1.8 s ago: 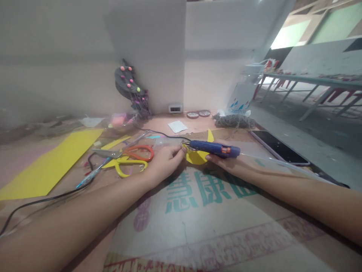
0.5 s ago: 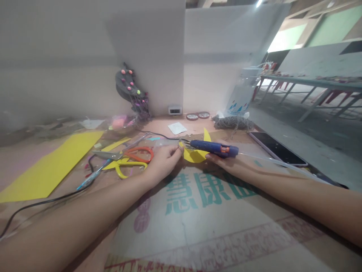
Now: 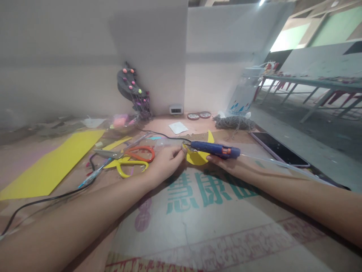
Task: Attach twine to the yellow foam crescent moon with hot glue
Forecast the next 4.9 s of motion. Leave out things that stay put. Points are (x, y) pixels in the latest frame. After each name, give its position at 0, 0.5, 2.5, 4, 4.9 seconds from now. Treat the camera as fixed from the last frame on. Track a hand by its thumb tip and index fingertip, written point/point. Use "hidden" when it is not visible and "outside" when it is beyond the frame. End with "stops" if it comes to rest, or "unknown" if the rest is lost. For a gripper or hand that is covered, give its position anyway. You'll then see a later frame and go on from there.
yellow foam crescent moon: (200, 158) (200, 158) (201, 148) (208, 164) (214, 174)
blue hot glue gun: (215, 150) (215, 149) (191, 120) stops
short piece of twine: (187, 150) (187, 150) (183, 152) (186, 152) (194, 160)
left hand: (187, 149)/(181, 163) (187, 149)/(181, 163) (184, 142)/(182, 157) (189, 149)/(181, 163) (192, 156)/(185, 168)
right hand: (205, 156)/(209, 154) (205, 156)/(208, 154) (198, 118)/(198, 117) (219, 140)/(212, 134) (205, 158)/(195, 142)

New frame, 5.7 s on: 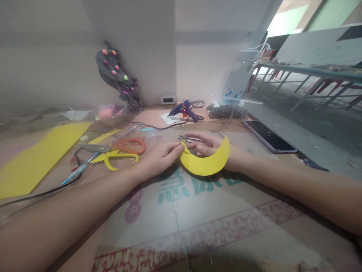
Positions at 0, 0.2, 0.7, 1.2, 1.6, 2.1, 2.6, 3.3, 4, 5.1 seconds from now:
yellow foam crescent moon: (206, 166) (206, 167) (206, 166) (206, 167) (206, 168) (206, 169) (207, 169) (207, 170) (205, 175) (203, 175)
right hand: (195, 148)/(185, 136) (195, 152)/(184, 144) (192, 144)/(196, 146) (192, 146)/(192, 147) (201, 135)/(202, 129) (185, 143)/(183, 129) (186, 138)/(186, 137) (189, 141)/(185, 137) (186, 140)/(190, 143) (188, 137)/(190, 140)

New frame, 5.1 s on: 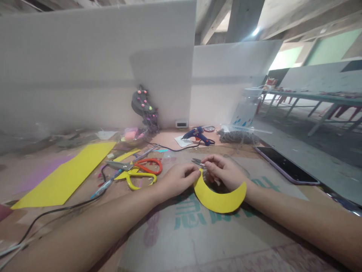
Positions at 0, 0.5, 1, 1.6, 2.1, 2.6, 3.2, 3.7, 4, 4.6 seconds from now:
yellow foam crescent moon: (219, 202) (220, 204) (220, 205) (220, 203) (220, 204) (221, 202) (221, 196) (211, 158) (220, 161) (227, 160)
short piece of twine: (203, 170) (203, 172) (203, 171) (203, 171) (203, 171) (203, 169) (203, 168) (190, 155) (193, 158) (194, 160)
left hand: (201, 173)/(197, 182) (202, 173)/(197, 183) (202, 173)/(198, 183) (202, 173)/(198, 182) (202, 173)/(197, 183) (202, 173)/(199, 181) (201, 172)/(197, 179) (191, 156)/(189, 163) (196, 162)/(194, 169) (190, 161)/(193, 157)
right hand: (204, 163)/(204, 165) (202, 167)/(204, 170) (201, 166)/(205, 170) (202, 166)/(205, 169) (202, 166)/(203, 168) (203, 164)/(204, 166) (202, 165)/(205, 169) (221, 152)/(212, 162) (203, 170)/(201, 168) (206, 169)/(207, 176)

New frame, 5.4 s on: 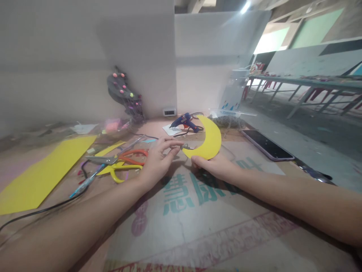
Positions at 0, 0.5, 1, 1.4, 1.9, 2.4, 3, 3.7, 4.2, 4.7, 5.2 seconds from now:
yellow foam crescent moon: (212, 144) (210, 145) (207, 140) (206, 138) (206, 138) (206, 136) (203, 138) (208, 135) (206, 137) (202, 168) (208, 191)
short piece of twine: (183, 147) (184, 147) (182, 146) (182, 146) (183, 147) (183, 149) (181, 156) (184, 151) (184, 152) (181, 150) (194, 160)
small thread snips: (187, 149) (187, 149) (187, 149) (187, 149) (187, 149) (187, 149) (187, 149) (187, 149) (187, 149) (187, 149) (196, 140)
left hand: (179, 147)/(184, 146) (180, 148)/(183, 148) (178, 146)/(182, 146) (179, 147)/(181, 148) (179, 147)/(181, 149) (180, 147)/(182, 149) (177, 143)/(180, 145) (182, 147)/(183, 148) (186, 154)/(184, 160) (183, 154)/(179, 156) (191, 161)/(189, 162)
right hand: (193, 157)/(197, 167) (192, 158)/(191, 161) (192, 154)/(196, 163) (192, 154)/(196, 164) (192, 154)/(195, 164) (191, 153)/(195, 163) (191, 155)/(193, 164) (193, 151)/(197, 160) (191, 154)/(192, 162) (201, 137)/(197, 135) (201, 143)/(197, 143)

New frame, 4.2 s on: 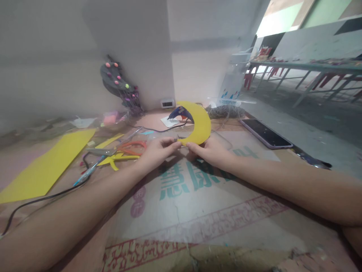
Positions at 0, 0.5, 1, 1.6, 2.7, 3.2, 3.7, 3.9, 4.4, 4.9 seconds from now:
yellow foam crescent moon: (202, 125) (198, 156) (203, 178) (200, 171) (200, 172) (200, 171) (197, 164) (197, 165) stops
short piece of twine: (180, 141) (178, 140) (190, 149) (188, 148) (187, 147) (187, 146) (183, 142) stops
small thread snips: (182, 138) (182, 138) (192, 130) (194, 134) (191, 140) (193, 135) (193, 131) (193, 132) (189, 137) (189, 138)
left hand: (182, 143)/(181, 150) (179, 144)/(175, 146) (186, 150)/(185, 151) (183, 144)/(180, 150) (184, 145)/(180, 150) (184, 145)/(180, 150) stops
right hand: (187, 143)/(189, 151) (197, 127)/(194, 125) (198, 133)/(195, 133) (194, 140)/(186, 129) (191, 144)/(184, 137) (192, 140)/(185, 134) (194, 136)/(188, 125) (195, 137)/(188, 127) (192, 140)/(186, 135) (191, 141)/(185, 136)

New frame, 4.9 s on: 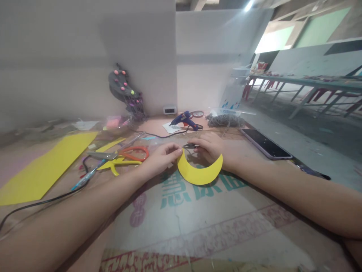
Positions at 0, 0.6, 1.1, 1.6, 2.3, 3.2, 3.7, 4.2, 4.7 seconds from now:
yellow foam crescent moon: (200, 176) (200, 177) (200, 177) (200, 177) (209, 167) (183, 180) (179, 179) stops
short piece of twine: (187, 151) (188, 152) (187, 152) (187, 152) (187, 152) (190, 155) (191, 160) (193, 161) (191, 158)
small thread snips: (191, 146) (191, 146) (191, 146) (194, 142) (186, 143) (186, 143) (188, 142) (192, 140) (198, 139)
left hand: (186, 150)/(182, 154) (185, 150)/(181, 155) (186, 151)/(182, 156) (186, 150)/(182, 155) (186, 152)/(183, 155) (187, 156)/(183, 164) (190, 158)/(182, 167) stops
right hand: (193, 148)/(187, 143) (192, 148)/(187, 143) (192, 148)/(188, 144) (195, 145)/(188, 137) (191, 148)/(185, 145) (190, 154)/(185, 145) (194, 145)/(189, 137) (200, 141)/(192, 137) (203, 136)/(200, 139)

